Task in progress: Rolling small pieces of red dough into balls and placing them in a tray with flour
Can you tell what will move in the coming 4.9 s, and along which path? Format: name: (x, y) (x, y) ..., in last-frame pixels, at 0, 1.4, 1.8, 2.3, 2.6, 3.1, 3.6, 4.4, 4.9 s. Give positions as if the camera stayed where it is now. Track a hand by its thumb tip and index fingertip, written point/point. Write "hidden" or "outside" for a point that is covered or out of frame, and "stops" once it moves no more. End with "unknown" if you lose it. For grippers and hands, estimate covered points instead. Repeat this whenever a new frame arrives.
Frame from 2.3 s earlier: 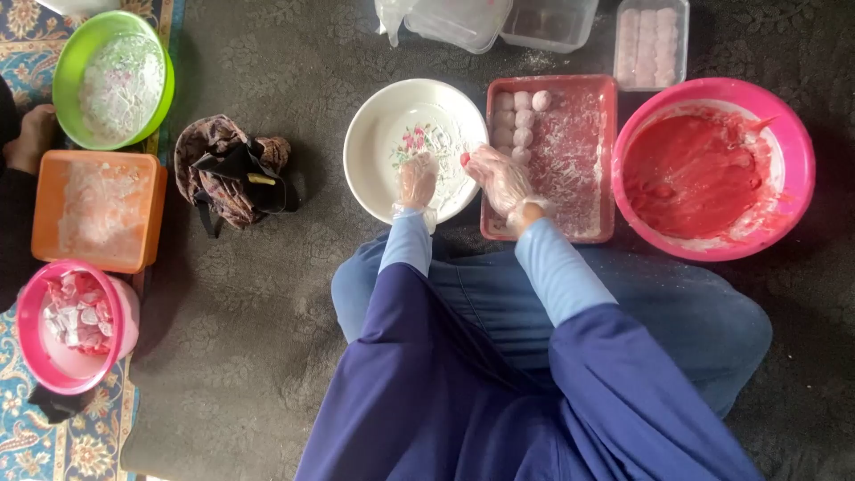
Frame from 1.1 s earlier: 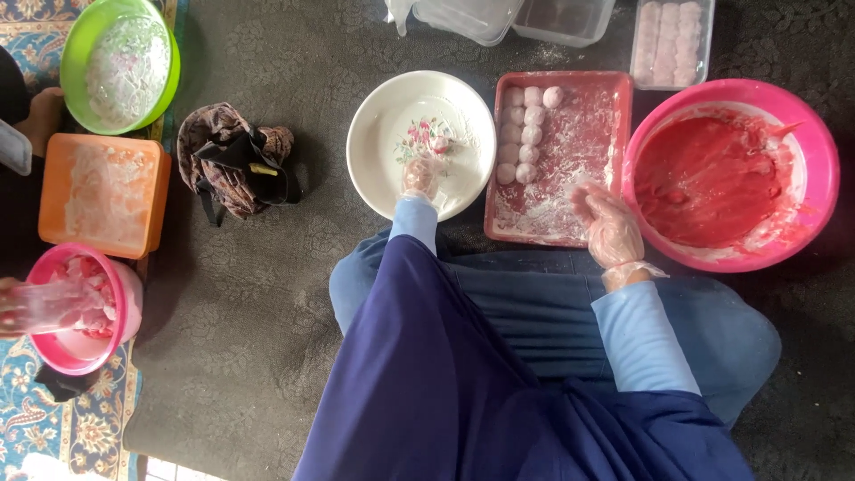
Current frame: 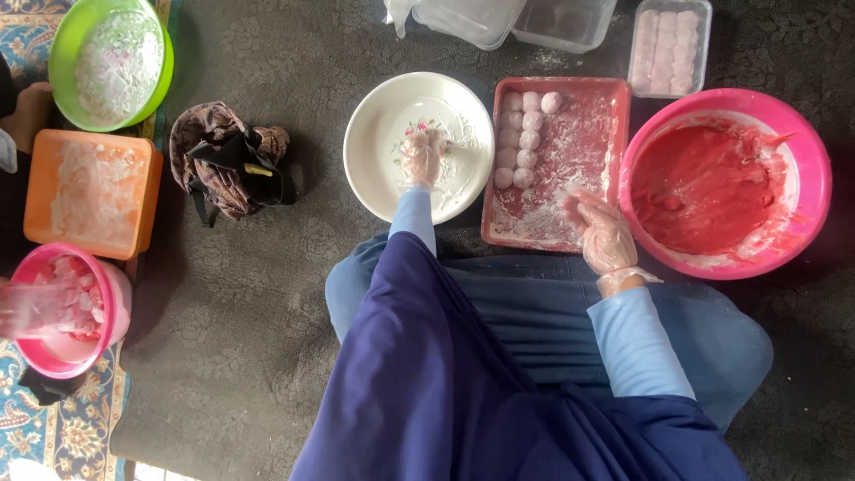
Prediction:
left hand: (440, 132)/(441, 137) (426, 166)/(426, 169) (429, 164)/(424, 155) (433, 164)/(430, 158) (440, 162)/(437, 156) (443, 160)/(441, 153) stops
right hand: (581, 204)/(580, 188) (461, 184)/(450, 188) (447, 165)/(449, 169) (468, 185)/(473, 185) (468, 173)/(471, 176) (443, 187)/(443, 186) (457, 188)/(464, 192) (456, 180)/(457, 184) (461, 164)/(470, 166)

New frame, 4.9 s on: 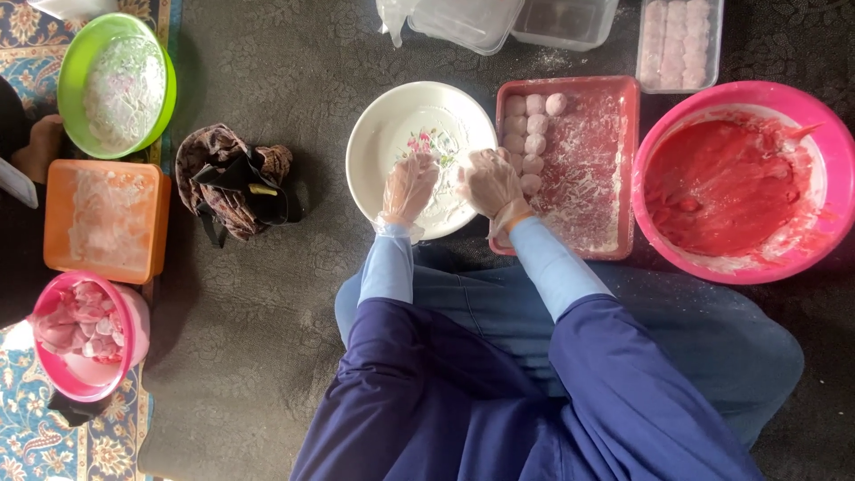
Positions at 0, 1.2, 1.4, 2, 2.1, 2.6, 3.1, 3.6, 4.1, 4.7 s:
left hand: (438, 170)/(438, 161) (442, 170)/(442, 162) (438, 169)/(439, 161) (439, 167)/(440, 158) (440, 166)/(441, 157) (440, 165)/(445, 156) (446, 167)/(445, 163) (485, 184)/(478, 184) (665, 220)/(654, 204) (667, 229)/(679, 210)
right hand: (459, 172)/(467, 173) (460, 190)/(460, 193) (457, 190)/(457, 194) (555, 122)/(559, 111) (552, 121)/(557, 110) (553, 122)/(562, 114) (575, 119)/(584, 114) (724, 205)/(737, 191) (687, 246)/(681, 211) (697, 216)/(681, 232)

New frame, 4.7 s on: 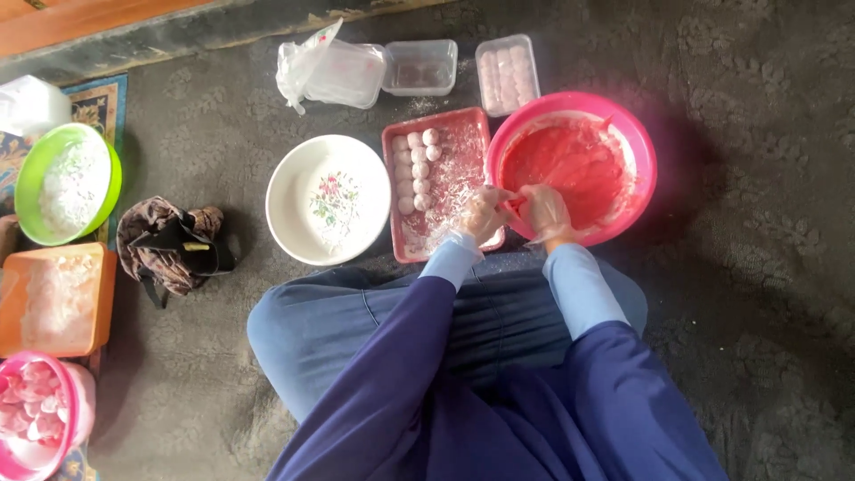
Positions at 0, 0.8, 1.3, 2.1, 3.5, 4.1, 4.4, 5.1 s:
stretchy piece of red dough: (516, 204) (517, 200) (510, 198) (518, 197) (544, 194) (546, 184) (526, 195) (414, 263)
left hand: (510, 206)/(514, 190) (508, 207)/(508, 192) (500, 204)/(506, 188) (498, 202)/(505, 185) (542, 204)/(536, 199) (540, 211)/(536, 187) (506, 195)/(516, 196) (432, 264)/(430, 248)
right hand: (519, 189)/(518, 206) (520, 209)/(515, 178) (523, 208)/(515, 199) (534, 203)/(524, 174) (534, 189)/(533, 183) (562, 172)/(563, 157) (541, 189)/(537, 167) (389, 276)/(401, 232)

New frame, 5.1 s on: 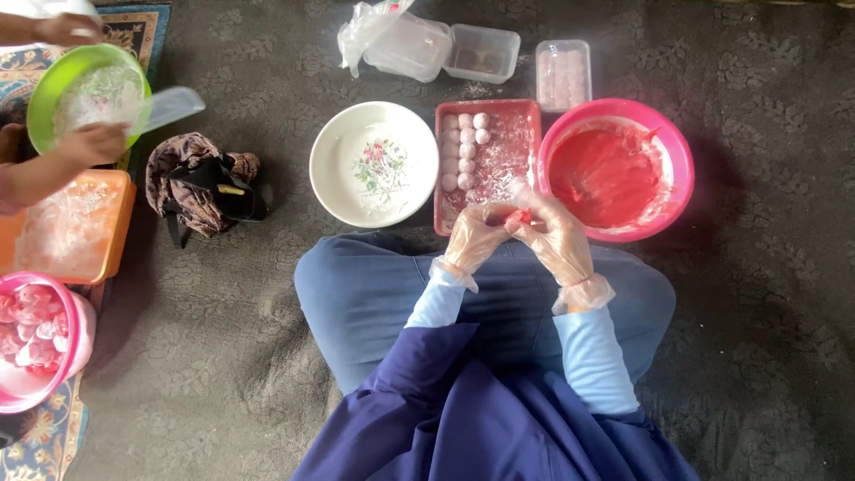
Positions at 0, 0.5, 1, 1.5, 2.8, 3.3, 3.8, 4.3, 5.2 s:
stretchy piece of red dough: (518, 218) (551, 208) (638, 216) (654, 218) (651, 207) (587, 205) (546, 204) (529, 203) (510, 199)
left hand: (533, 221)/(527, 209) (559, 209)/(554, 200) (624, 209)/(614, 204) (633, 202)/(621, 199) (643, 206)/(644, 194) (579, 205)/(572, 197) (520, 200)/(516, 197) (500, 198)/(499, 194) (512, 198)/(508, 189)
right hand: (500, 225)/(514, 187) (565, 196)/(575, 184) (667, 208)/(676, 197) (696, 211)/(702, 206) (650, 216)/(687, 179) (610, 201)/(619, 180) (578, 197)/(585, 180) (561, 194)/(564, 180) (497, 208)/(515, 164)

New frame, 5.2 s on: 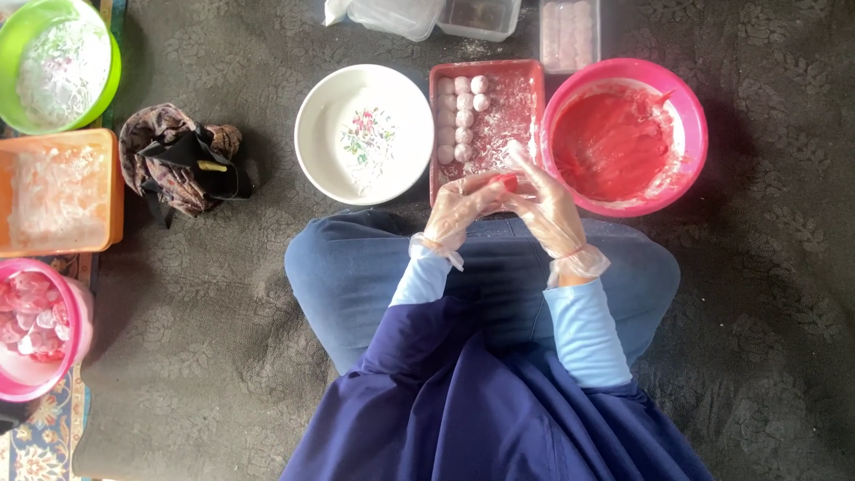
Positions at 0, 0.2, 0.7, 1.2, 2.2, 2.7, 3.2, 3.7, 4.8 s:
stretchy piece of red dough: (506, 183) (493, 183) (500, 188) (512, 186) (489, 173) (495, 183) (507, 185) (510, 182) (492, 180)
left hand: (508, 183)/(505, 170) (502, 189)/(494, 171) (496, 183)/(494, 174) (486, 182)/(484, 178) (503, 178)/(492, 163) (495, 179)/(494, 172) (492, 178)/(488, 175) (479, 178)/(480, 175) (499, 177)/(497, 168)
right hand: (492, 195)/(512, 144) (483, 197)/(489, 159) (506, 188)/(513, 172) (540, 181)/(548, 162) (501, 195)/(494, 159) (483, 185)/(486, 173) (525, 181)/(532, 169) (541, 176)/(547, 161) (485, 188)/(487, 169)

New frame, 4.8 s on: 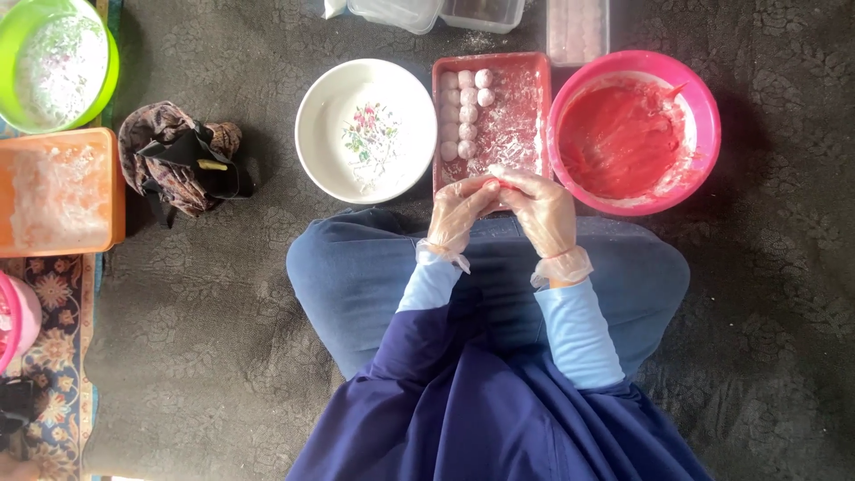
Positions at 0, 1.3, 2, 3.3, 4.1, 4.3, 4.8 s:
left hand: (506, 181)/(503, 171) (504, 182)/(497, 170) (503, 192)/(499, 182) (504, 175)/(510, 159) (494, 184)/(490, 177) (489, 184)/(486, 179) (475, 183)/(472, 178)
right hand: (491, 192)/(493, 173) (520, 187)/(517, 154) (496, 199)/(497, 184) (515, 187)/(519, 154) (506, 192)/(511, 180) (519, 187)/(528, 176) (549, 180)/(559, 169)

